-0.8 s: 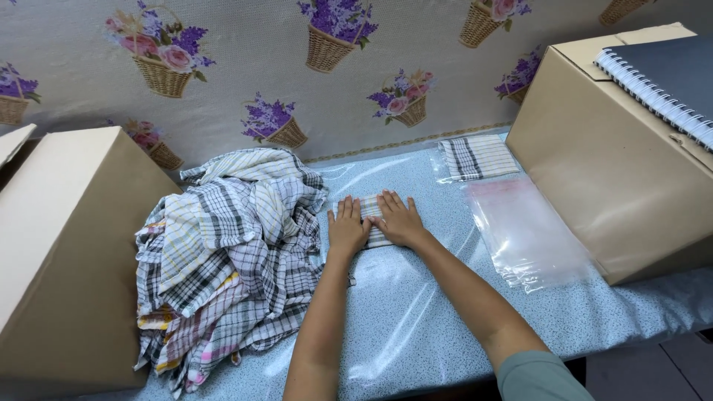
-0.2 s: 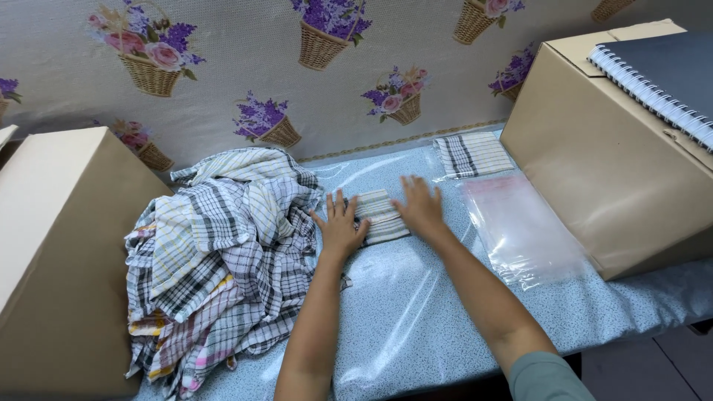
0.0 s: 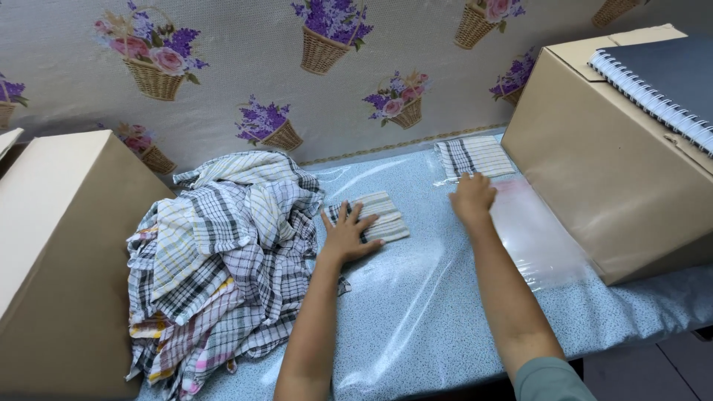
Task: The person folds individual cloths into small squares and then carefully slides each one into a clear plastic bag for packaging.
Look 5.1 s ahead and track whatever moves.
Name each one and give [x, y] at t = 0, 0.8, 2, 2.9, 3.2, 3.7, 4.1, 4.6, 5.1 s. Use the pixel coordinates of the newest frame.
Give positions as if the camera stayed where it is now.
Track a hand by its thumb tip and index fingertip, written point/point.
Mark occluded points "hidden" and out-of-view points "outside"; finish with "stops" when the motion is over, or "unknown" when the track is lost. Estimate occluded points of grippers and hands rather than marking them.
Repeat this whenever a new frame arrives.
folded plaid cloth: [372, 219] [380, 221] [381, 219] [409, 216] [415, 225] stops
clear plastic bag: [529, 231] [511, 216] [304, 178] [340, 203] [346, 209] [351, 208] [363, 218] stops
left hand: [384, 242]/[377, 219] [354, 204]/[359, 204] [322, 206]/[290, 200] [358, 212]/[348, 201] [356, 209]/[348, 198] [361, 204]/[359, 192] [375, 205]/[370, 200] [358, 206]/[355, 194] [343, 202]/[340, 207]
right hand: [451, 195]/[466, 181] [471, 191]/[466, 193] [379, 222]/[381, 204] [376, 220]/[385, 202] [376, 213]/[388, 194] [384, 200]/[393, 181] [391, 192]/[393, 189] [377, 209]/[379, 212] [384, 207]/[381, 209]

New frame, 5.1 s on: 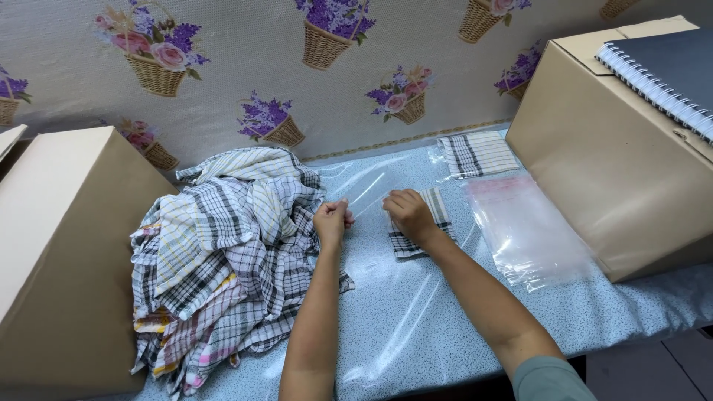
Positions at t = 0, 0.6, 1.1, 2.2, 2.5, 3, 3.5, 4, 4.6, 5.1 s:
folded plaid cloth: [421, 224] [421, 224] [421, 224] [406, 227] [409, 226] [409, 226] [403, 235] [401, 234] [405, 230] [404, 228]
clear plastic bag: [368, 221] [365, 217] [358, 212] [359, 205] stops
left hand: [346, 200]/[343, 205] [360, 203]/[357, 193] [349, 221]/[347, 204] [361, 219]/[367, 206] [365, 222]/[366, 209] [364, 212]/[362, 210] [364, 211]/[362, 209] [365, 210]/[364, 207] [367, 219]/[363, 214] [363, 218]/[364, 217]
right hand: [388, 205]/[385, 207] [395, 199]/[392, 207] [392, 207]/[406, 189] [371, 223]/[370, 199] [375, 228]/[380, 204] [374, 229]/[380, 204] [363, 242]/[367, 215] [366, 240]/[366, 217] [370, 231]/[371, 207] [368, 235]/[369, 201]

